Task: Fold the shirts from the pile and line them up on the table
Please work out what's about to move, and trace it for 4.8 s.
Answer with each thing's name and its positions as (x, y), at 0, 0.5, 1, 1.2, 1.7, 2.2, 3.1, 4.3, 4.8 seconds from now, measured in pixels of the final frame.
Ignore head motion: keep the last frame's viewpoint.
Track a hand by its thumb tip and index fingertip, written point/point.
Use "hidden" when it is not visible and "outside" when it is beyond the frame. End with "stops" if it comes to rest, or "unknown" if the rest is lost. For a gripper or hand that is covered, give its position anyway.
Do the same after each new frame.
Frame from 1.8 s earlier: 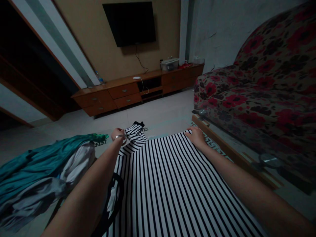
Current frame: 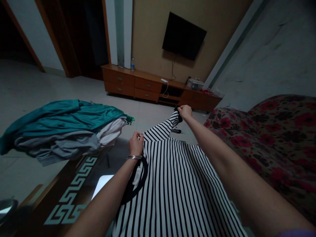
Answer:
black and white striped shirt: (170, 181) (167, 179) (165, 177) (168, 176) (173, 181) (171, 176) (185, 179) (194, 198) (201, 207)
left hand: (142, 135)/(141, 136) (141, 137)/(140, 136) (142, 137)/(142, 136) (143, 136)/(142, 135) (145, 135)/(140, 132) (162, 146)/(160, 139) (168, 183)/(171, 169) outside outside
right hand: (178, 108)/(178, 110) (172, 121)/(174, 122) (174, 123)/(173, 122) (165, 129)/(163, 129) (185, 149)/(184, 144) (199, 143)/(198, 139) (221, 188)/(221, 176) outside outside

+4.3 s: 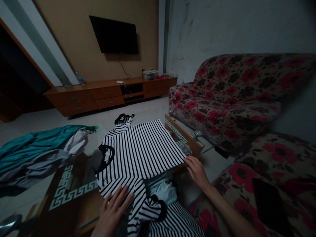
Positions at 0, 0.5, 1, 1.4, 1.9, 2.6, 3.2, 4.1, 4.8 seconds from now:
black and white striped shirt: (139, 151) (141, 153) (141, 148) (142, 147) (145, 150) (140, 151) (136, 153) (136, 152) (135, 160)
left hand: (117, 210)/(132, 195) (122, 197)/(127, 192) (179, 164)/(181, 153) (181, 164)/(182, 153) (146, 132)/(147, 128) (126, 129)/(123, 125) (125, 133)/(123, 130) (116, 215)/(121, 186) (108, 217)/(119, 193)
right hand: (190, 167)/(183, 160) (186, 161)/(184, 163) (161, 121)/(161, 121) (159, 116)/(159, 116) (160, 121)/(157, 120) (147, 124)/(148, 120) (138, 129)/(137, 127) (172, 149)/(168, 145) (152, 217)/(141, 222)

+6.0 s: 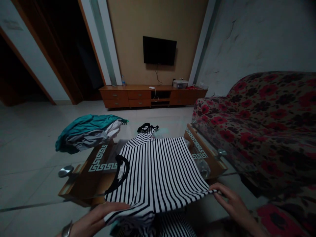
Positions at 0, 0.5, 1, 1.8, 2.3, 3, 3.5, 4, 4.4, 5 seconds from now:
black and white striped shirt: (157, 171) (155, 161) (155, 159) (156, 155) (155, 157) (154, 159) (157, 156) (154, 159) (154, 157) (150, 159)
right hand: (214, 192)/(208, 190) (189, 143)/(187, 144) (183, 141)/(181, 142) (184, 142)/(181, 141) (184, 141)/(182, 140) (183, 142)/(183, 139) (184, 145)/(182, 144) (181, 141)/(181, 138) (180, 142)/(181, 136) (190, 154)/(189, 149)

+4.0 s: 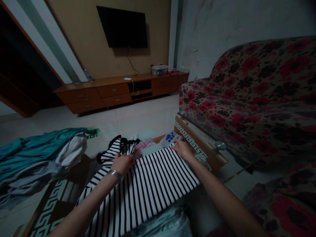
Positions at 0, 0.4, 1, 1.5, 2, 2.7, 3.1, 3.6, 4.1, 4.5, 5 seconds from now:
black and white striped shirt: (141, 188) (138, 189) (133, 192) (135, 206) (121, 224) (112, 229) (115, 226) (114, 227) (116, 221) (117, 218) (117, 219)
left hand: (134, 161)/(132, 164) (140, 172)/(145, 159) (146, 193)/(145, 176) (112, 225)/(109, 204) outside outside outside outside (98, 197)/(103, 196) (97, 197)/(102, 196) (99, 191)/(105, 187)
right hand: (173, 147)/(172, 143) (172, 151)/(171, 142) (188, 168)/(186, 159) (194, 201)/(187, 187) (154, 207)/(151, 198) outside outside (42, 231)/(37, 232) (91, 176)/(80, 173) (105, 156)/(101, 157) (91, 160)/(90, 163)

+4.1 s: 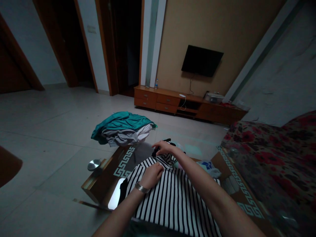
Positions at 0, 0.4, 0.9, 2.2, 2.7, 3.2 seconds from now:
left hand: (162, 170)/(163, 172) (162, 170)/(163, 171) (162, 167)/(163, 166) (162, 166)/(164, 162) (168, 169)/(170, 165) (173, 169)/(171, 158)
right hand: (158, 153)/(152, 147) (174, 145)/(170, 145) (166, 143)/(163, 144) (180, 151)/(179, 146) (167, 162)/(162, 157) (168, 150)/(168, 149)

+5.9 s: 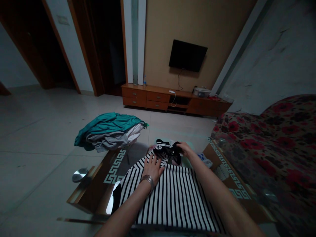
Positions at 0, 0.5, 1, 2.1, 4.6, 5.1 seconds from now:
black and white striped shirt: (167, 194) (165, 195) (165, 194) (166, 194) (169, 191) (175, 194)
left hand: (164, 167)/(162, 159) (164, 168)/(161, 160) (164, 168)/(160, 159) (164, 166)/(160, 158) (167, 172)/(165, 159) (167, 195)/(170, 177)
right hand: (176, 147)/(172, 145) (156, 156)/(156, 144) (175, 139)/(174, 134) (161, 140)/(162, 139) unknown

